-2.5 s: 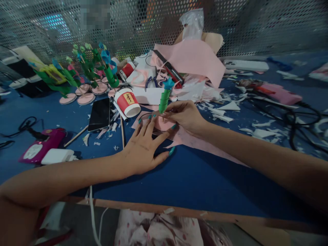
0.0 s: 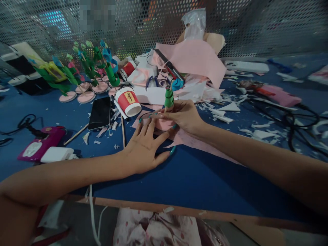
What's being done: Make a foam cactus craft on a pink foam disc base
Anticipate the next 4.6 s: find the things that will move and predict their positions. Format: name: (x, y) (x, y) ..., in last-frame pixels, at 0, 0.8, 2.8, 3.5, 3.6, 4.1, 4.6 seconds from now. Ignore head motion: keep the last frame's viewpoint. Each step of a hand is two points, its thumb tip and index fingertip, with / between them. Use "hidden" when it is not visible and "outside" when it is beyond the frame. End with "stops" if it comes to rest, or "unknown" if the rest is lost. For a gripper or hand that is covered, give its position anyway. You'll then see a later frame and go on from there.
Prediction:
green foam cactus with blue flower on a stick: (170, 96) (170, 98) (165, 98) (165, 99) (165, 99) (165, 101) (161, 105)
left hand: (171, 153)/(172, 131) (170, 153)/(171, 130) (168, 111)/(164, 95) (158, 111)/(159, 97) (156, 109)/(158, 97) (174, 116)/(171, 100) (180, 115)/(174, 94)

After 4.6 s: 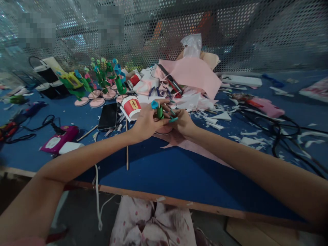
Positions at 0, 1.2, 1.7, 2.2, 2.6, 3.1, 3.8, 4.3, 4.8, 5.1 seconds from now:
green foam cactus with blue flower on a stick: (159, 111) (162, 108) (163, 109) (163, 108) (165, 109) (165, 107) stops
left hand: (174, 120)/(170, 103) (162, 113)/(159, 108) (172, 121)/(169, 112) (167, 120)/(165, 107) (167, 125)/(165, 106) (169, 120)/(165, 104) (170, 114)/(167, 105) (168, 118)/(168, 105) (164, 115)/(165, 107) (168, 115)/(166, 108)

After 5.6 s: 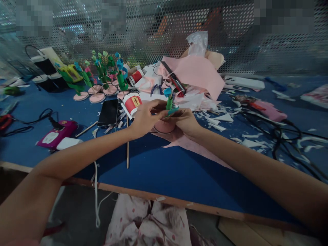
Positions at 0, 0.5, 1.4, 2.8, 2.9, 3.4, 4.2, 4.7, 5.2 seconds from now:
left hand: (172, 112)/(170, 107) (169, 113)/(170, 105) (173, 114)/(171, 109) (166, 114)/(163, 95) (165, 114)/(163, 95) (161, 111)/(162, 97) (166, 107)/(164, 103) (171, 112)/(167, 100) (170, 110)/(167, 101)

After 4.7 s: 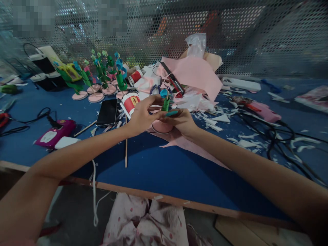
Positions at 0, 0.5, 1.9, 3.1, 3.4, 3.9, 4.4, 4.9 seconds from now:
left hand: (169, 112)/(165, 100) (169, 110)/(165, 101) (172, 113)/(168, 103) (170, 105)/(171, 93) (170, 104)/(170, 93) (171, 101)/(166, 94) (174, 102)/(171, 97) (169, 101)/(167, 93)

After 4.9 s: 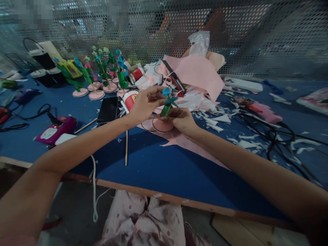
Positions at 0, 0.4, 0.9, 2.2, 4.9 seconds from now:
left hand: (171, 100)/(168, 92) (174, 109)/(169, 97) (170, 106)/(167, 99) (174, 109)/(169, 99) (174, 111)/(169, 100)

